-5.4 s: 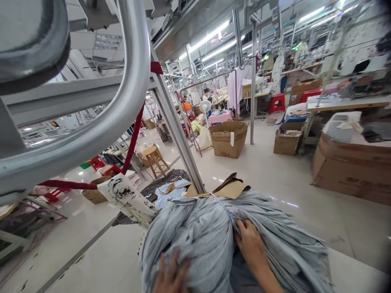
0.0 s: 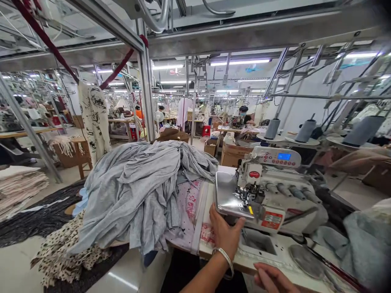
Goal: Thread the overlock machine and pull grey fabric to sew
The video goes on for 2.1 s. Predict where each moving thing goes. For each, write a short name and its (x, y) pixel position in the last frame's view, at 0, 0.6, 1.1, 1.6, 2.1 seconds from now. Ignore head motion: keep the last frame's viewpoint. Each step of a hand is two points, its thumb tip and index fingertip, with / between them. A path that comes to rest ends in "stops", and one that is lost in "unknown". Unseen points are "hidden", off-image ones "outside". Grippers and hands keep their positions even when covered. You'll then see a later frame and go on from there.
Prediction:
hinged metal cloth plate: (229, 195) (219, 187) (212, 180) stops

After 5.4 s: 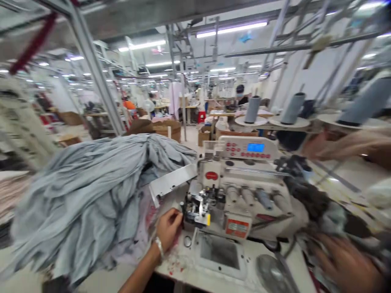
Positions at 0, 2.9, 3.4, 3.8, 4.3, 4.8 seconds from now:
small grey fabric piece: (333, 226) (380, 292) (380, 292) (357, 280) (348, 279) (326, 251)
right hand: (325, 239)/(320, 232) outside outside outside outside (369, 240)/(371, 242)

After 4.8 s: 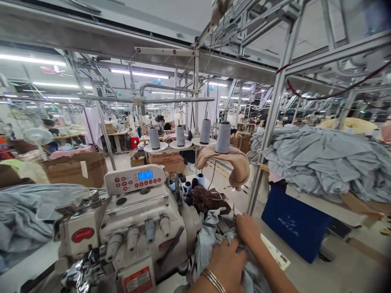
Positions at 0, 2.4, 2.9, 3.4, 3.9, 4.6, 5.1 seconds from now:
small grey fabric piece: (220, 248) (231, 250) (230, 250) (226, 244) (224, 245) stops
left hand: (242, 291)/(243, 261) (240, 284)/(247, 259) (240, 286)/(245, 260) (244, 281)/(245, 261) (244, 287)/(244, 261) (246, 291)/(243, 263) outside/(243, 264)

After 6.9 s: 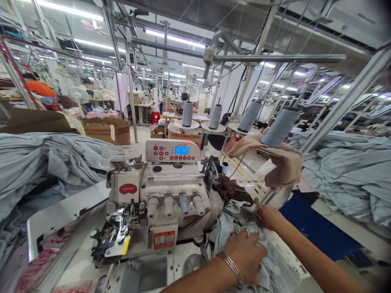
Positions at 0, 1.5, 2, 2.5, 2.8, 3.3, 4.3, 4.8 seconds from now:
small grey fabric piece: (238, 236) hidden hidden (193, 264) stops
metal tweezers: hidden hidden hidden outside (72, 285) (58, 291) outside hidden

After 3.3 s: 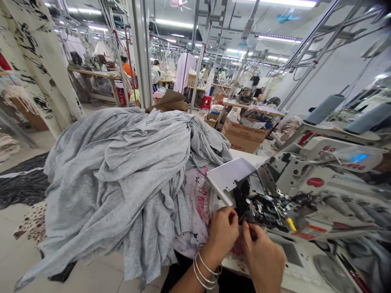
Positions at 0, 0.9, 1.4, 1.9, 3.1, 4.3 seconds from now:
metal tweezers: (247, 224) (263, 249) hidden hidden (277, 216) hidden
left hand: (234, 217)/(240, 218) (254, 248)/(257, 256) (251, 232)/(254, 229) (248, 217)/(254, 224) (246, 219)/(244, 217) (235, 230)/(252, 219)
right hand: (246, 222)/(245, 228) (264, 258)/(261, 248) unknown

